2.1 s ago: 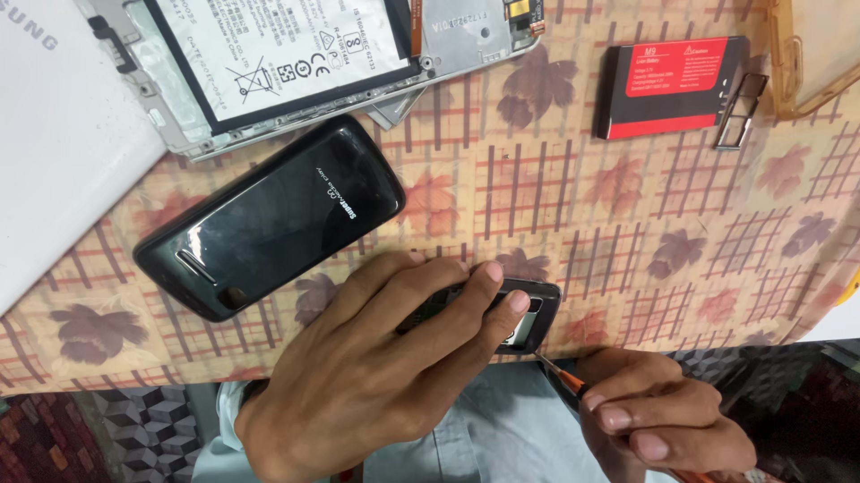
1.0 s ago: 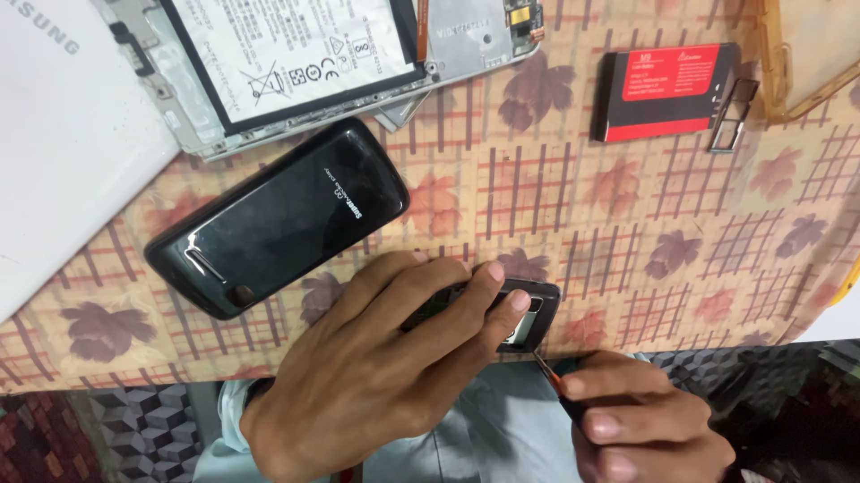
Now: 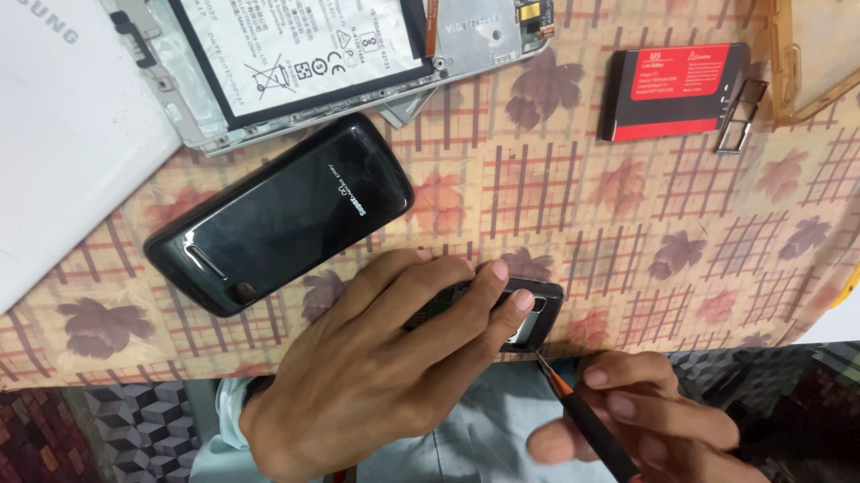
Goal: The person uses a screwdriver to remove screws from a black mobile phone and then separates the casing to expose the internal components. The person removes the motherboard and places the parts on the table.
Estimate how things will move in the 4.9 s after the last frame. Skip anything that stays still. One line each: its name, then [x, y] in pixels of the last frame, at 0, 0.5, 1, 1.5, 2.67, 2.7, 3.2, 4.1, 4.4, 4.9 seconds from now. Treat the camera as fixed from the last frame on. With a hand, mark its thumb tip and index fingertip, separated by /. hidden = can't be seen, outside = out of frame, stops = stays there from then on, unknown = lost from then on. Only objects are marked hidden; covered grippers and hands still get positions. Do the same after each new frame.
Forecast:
orange and black screwdriver: [599, 435] [594, 431] [595, 430] [594, 430] [599, 431] [599, 431] [600, 428] [597, 424] [603, 424] [612, 422]
right hand: [546, 424]/[652, 436] [546, 416]/[612, 406] [558, 406]/[578, 408] outside/[644, 447] [571, 433]/[589, 429] [574, 430]/[591, 424] [577, 429]/[599, 427] [559, 444]/[640, 443] [565, 422]/[602, 423] [595, 433]/[643, 432]

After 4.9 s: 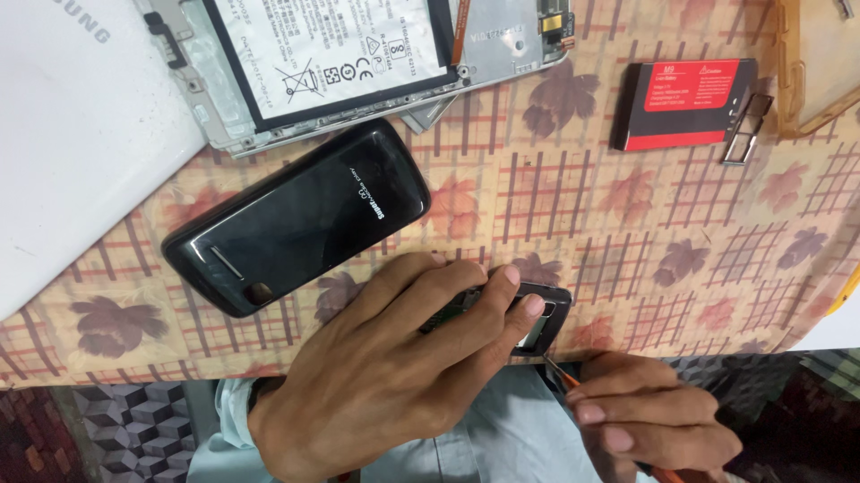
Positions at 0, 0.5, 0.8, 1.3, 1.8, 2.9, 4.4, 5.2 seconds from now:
black keypad mobile phone: [492, 317] [492, 317] [494, 317] [493, 316] [490, 317] [522, 345] [546, 312] [649, 355]
orange and black screwdriver: [621, 429] [624, 431] [625, 429] [628, 427] [634, 422] [761, 361] [774, 236] [791, 244]
left hand: [476, 358]/[533, 309] [477, 358]/[533, 312] [476, 362]/[532, 308] [476, 356]/[532, 310] [481, 359]/[531, 303] [514, 408]/[566, 333] [498, 368]/[535, 290] [609, 434]/[631, 327]
right hand: [603, 439]/[651, 440] [593, 446]/[656, 435] [611, 466]/[653, 451] [618, 439]/[652, 443] [644, 435]/[663, 430] [721, 339]/outside [687, 275]/[796, 238] [597, 423]/[736, 250]

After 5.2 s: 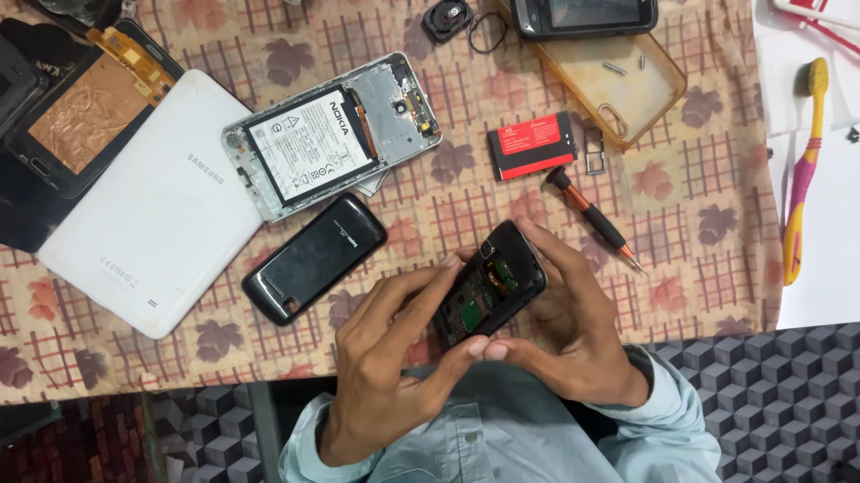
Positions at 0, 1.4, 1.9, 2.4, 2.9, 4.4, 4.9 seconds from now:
black keypad mobile phone: [489, 287] [468, 300] [470, 301] [467, 296] [472, 291] [491, 295] [494, 297]
left hand: [483, 340]/[450, 263] [483, 344]/[442, 239] [482, 343]/[437, 243] [474, 342]/[444, 233] [457, 359]/[446, 250] [454, 331]/[460, 272] [477, 379]/[480, 344]
right hand: [491, 347]/[521, 224] [487, 364]/[476, 232] [486, 367]/[477, 233] [470, 375]/[470, 230] [476, 360]/[485, 228] [510, 322]/[513, 203] [526, 285]/[505, 188]

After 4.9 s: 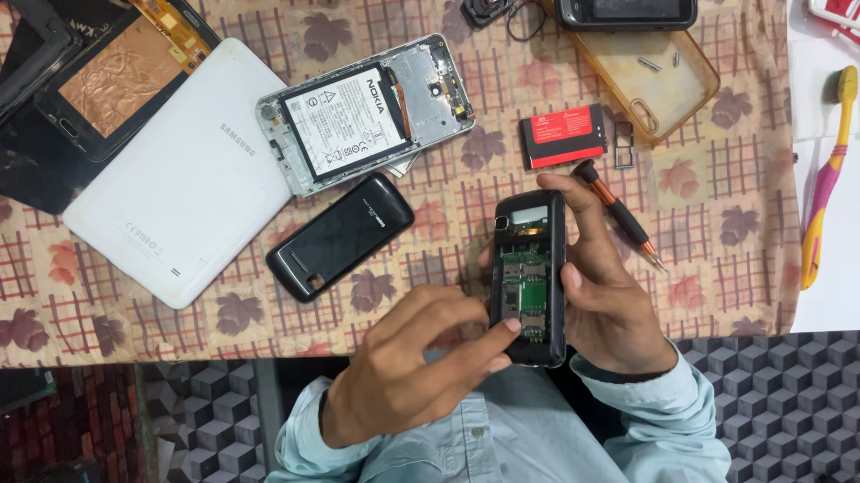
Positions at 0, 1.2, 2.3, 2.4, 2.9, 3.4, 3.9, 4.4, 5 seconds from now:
black keypad mobile phone: [528, 279] [525, 279] [521, 283] [523, 283] [525, 279] [520, 266] [481, 325] [479, 307] [481, 293]
left hand: [505, 361]/[513, 324] [496, 356]/[478, 332] [499, 362]/[479, 334] [489, 358]/[472, 331] [472, 339]/[472, 315] [483, 355]/[468, 325] [464, 376]/[444, 350] [459, 344]/[447, 315] [476, 332]/[464, 308]
right hand: [564, 267]/[543, 174] [547, 278]/[550, 173] [545, 271]/[537, 178] [544, 269]/[540, 177] [539, 343]/[568, 165] [484, 372]/[517, 293] [487, 347]/[500, 272] [481, 353]/[486, 249] [496, 350]/[485, 254]

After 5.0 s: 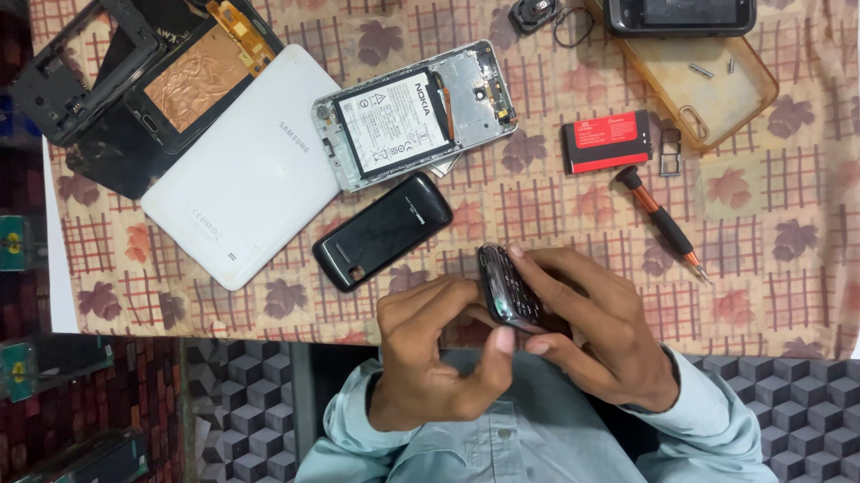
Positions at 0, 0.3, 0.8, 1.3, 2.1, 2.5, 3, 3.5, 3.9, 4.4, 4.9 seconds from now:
black keypad mobile phone: [513, 291] [512, 289] [507, 286] [505, 289] [506, 288] [501, 294] [573, 308] [561, 280] [567, 296] [559, 292] [560, 288]
left hand: [507, 327]/[496, 304] [507, 313]/[481, 303] [510, 304]/[485, 293] [504, 309]/[485, 306] [494, 304]/[463, 209] [469, 304]/[443, 237] [527, 324]/[521, 324] [536, 300]/[528, 299] [558, 308]/[549, 244] [545, 292]/[535, 249] [523, 278]/[525, 246]
right hand: [526, 347]/[519, 254] [524, 338]/[515, 253] [508, 335]/[515, 250] [511, 338]/[514, 251] [530, 344]/[517, 258] [564, 340]/[548, 291] [607, 290]/[605, 263] [546, 342]/[608, 177] [559, 348]/[587, 184] [525, 359]/[575, 193] [538, 335]/[550, 208]

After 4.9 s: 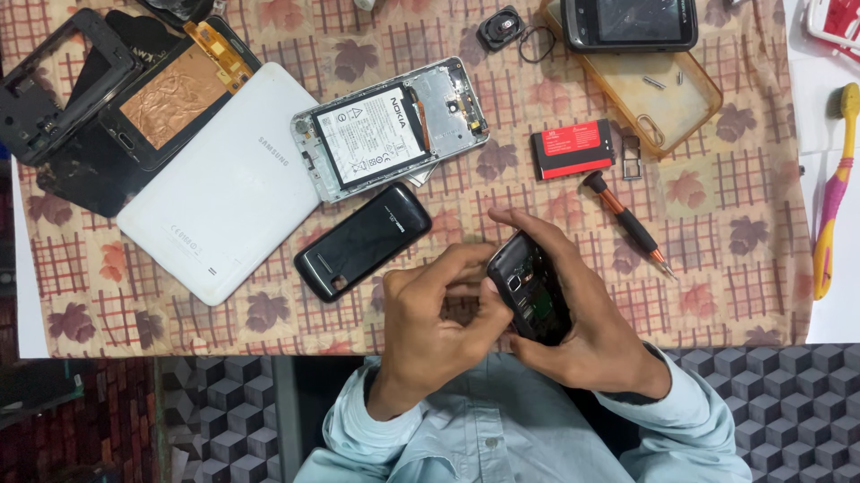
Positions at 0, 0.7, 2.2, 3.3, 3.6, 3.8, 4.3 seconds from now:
black keypad mobile phone: [531, 290] [534, 297] [507, 330] [536, 294] [527, 298] stops
left hand: [496, 281]/[496, 251] [487, 284]/[494, 270] [494, 307]/[475, 303] [488, 294]/[478, 285] [490, 304]/[512, 312] [490, 306]/[512, 325] [514, 315]/[509, 321]
right hand: [513, 337]/[516, 214] [528, 327]/[514, 220] [536, 344]/[487, 289] [546, 315]/[534, 291] [540, 321]/[531, 295] [538, 328]/[530, 297] [523, 333]/[526, 296]

